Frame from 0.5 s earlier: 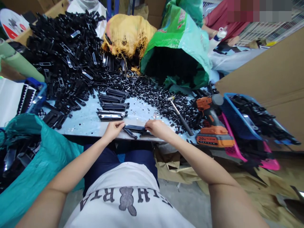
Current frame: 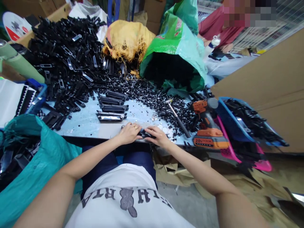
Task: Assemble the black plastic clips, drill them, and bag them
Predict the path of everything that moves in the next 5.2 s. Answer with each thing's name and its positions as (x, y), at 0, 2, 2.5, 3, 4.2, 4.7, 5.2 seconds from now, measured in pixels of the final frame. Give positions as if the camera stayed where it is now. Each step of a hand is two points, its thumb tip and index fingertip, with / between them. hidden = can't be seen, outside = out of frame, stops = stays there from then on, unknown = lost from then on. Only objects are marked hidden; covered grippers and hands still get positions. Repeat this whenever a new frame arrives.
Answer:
orange cordless drill: (209, 124) hidden (126, 80) (106, 73) (92, 96) (89, 108) (119, 86)
black hinged plastic clip: (143, 133) (112, 130) (112, 130) (112, 130) hidden hidden hidden
left hand: (141, 137)/(141, 129) (125, 108)/(118, 101) (129, 109)/(124, 99) (129, 109)/(123, 98) (126, 119)/(120, 107) (123, 125)/(116, 112) (118, 134)/(112, 113)

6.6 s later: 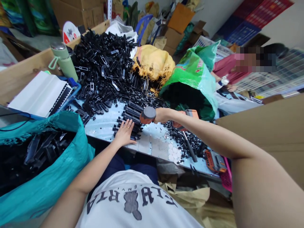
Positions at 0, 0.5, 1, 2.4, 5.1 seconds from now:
orange cordless drill: (166, 117) (163, 122) (161, 138) (216, 151) (211, 145)
batch of assembled black clips: (130, 120) (130, 120) (130, 120) (133, 121) outside
left hand: (137, 143)/(134, 123) (136, 143)/(134, 123) (136, 139)/(134, 123) (123, 134)/(121, 129) (81, 119)/(83, 117)
right hand: (155, 124)/(154, 122) (152, 131)/(152, 128) (153, 143)/(153, 140) (213, 136)/(227, 138) (111, 156)/(111, 155)

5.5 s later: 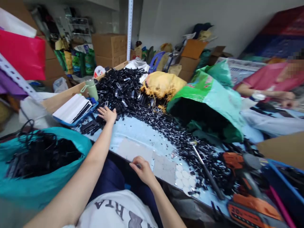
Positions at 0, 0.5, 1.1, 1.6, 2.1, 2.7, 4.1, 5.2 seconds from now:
black plastic clip body: hidden hidden hidden hidden (164, 113) (150, 141) (146, 152) (147, 152)
black slotted clip lever: hidden hidden hidden hidden (125, 122) (134, 142) (138, 145) hidden
left hand: (117, 111)/(111, 108) (133, 119)/(127, 116) (134, 118)/(128, 115) (133, 119)/(128, 116) (130, 119)/(129, 118) (133, 141)/(136, 140) (142, 149)/(148, 143) (142, 152)/(147, 148)
right hand: (131, 164)/(131, 162) (137, 135)/(137, 135) (138, 96)/(147, 94) (144, 108)/(150, 101) (165, 112)/(165, 115) (152, 143)/(157, 133) (156, 142)/(157, 136) unknown

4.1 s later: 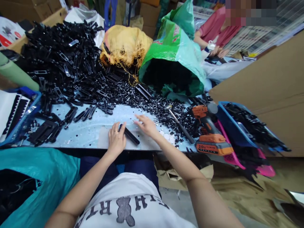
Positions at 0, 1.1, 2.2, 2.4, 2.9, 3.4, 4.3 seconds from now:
black plastic clip body: (130, 134) (130, 133) (124, 134) (124, 135) (122, 137) (133, 135) (133, 135)
black slotted clip lever: (119, 130) hidden hidden hidden (116, 145) (126, 144) (126, 144)
black plastic clip arm: hidden hidden (143, 144) (142, 142) (140, 139) (149, 142) (153, 140)
left hand: (124, 133)/(128, 124) (125, 134)/(129, 128) (133, 136)/(136, 132) (136, 138)/(136, 132) (138, 143)/(134, 135) (136, 105)/(137, 106) (122, 132)/(121, 128)

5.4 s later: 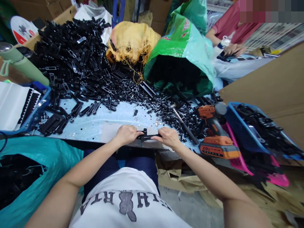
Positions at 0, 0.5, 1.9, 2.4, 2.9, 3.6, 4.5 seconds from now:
black plastic clip body: (139, 133) (138, 135) (138, 139) (140, 133) (139, 130) (142, 139) (127, 121)
black plastic clip arm: (153, 136) (156, 135) (153, 138) (155, 137) (155, 137) (153, 142) hidden
left hand: (142, 133)/(135, 132) (138, 129)/(131, 133) (138, 138)/(135, 141) (142, 135)/(135, 129) (136, 134)/(132, 122) (143, 135)/(134, 136) (143, 129)/(140, 116)
right hand: (151, 138)/(160, 137) (141, 145)/(141, 130) (151, 144)/(159, 138) (151, 141)/(162, 137) (152, 140)/(163, 138) (150, 149)/(159, 142) (142, 101)/(145, 95)

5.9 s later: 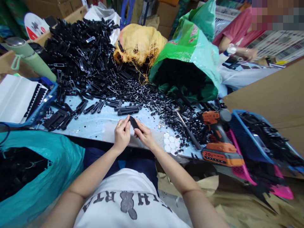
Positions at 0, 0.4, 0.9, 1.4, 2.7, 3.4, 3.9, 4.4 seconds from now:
black plastic clip body: (134, 124) (138, 126) (147, 136) (155, 128) (153, 127) (153, 127) (152, 128) (143, 128)
black slotted clip lever: (127, 125) (131, 127) (130, 138) (130, 140) hidden hidden hidden hidden
black slotted clip lever: hidden hidden hidden hidden hidden (98, 107) (102, 112) (133, 125)
left hand: (129, 124)/(130, 116) (131, 124)/(133, 121) (126, 134)/(124, 143) (121, 138)/(119, 146) (130, 135)/(130, 130) (99, 110)/(98, 107) (102, 110)/(98, 108) (133, 126)/(135, 116)
right hand: (136, 130)/(134, 119) (139, 130)/(137, 119) (148, 142)/(142, 131) (156, 134)/(155, 121) unknown

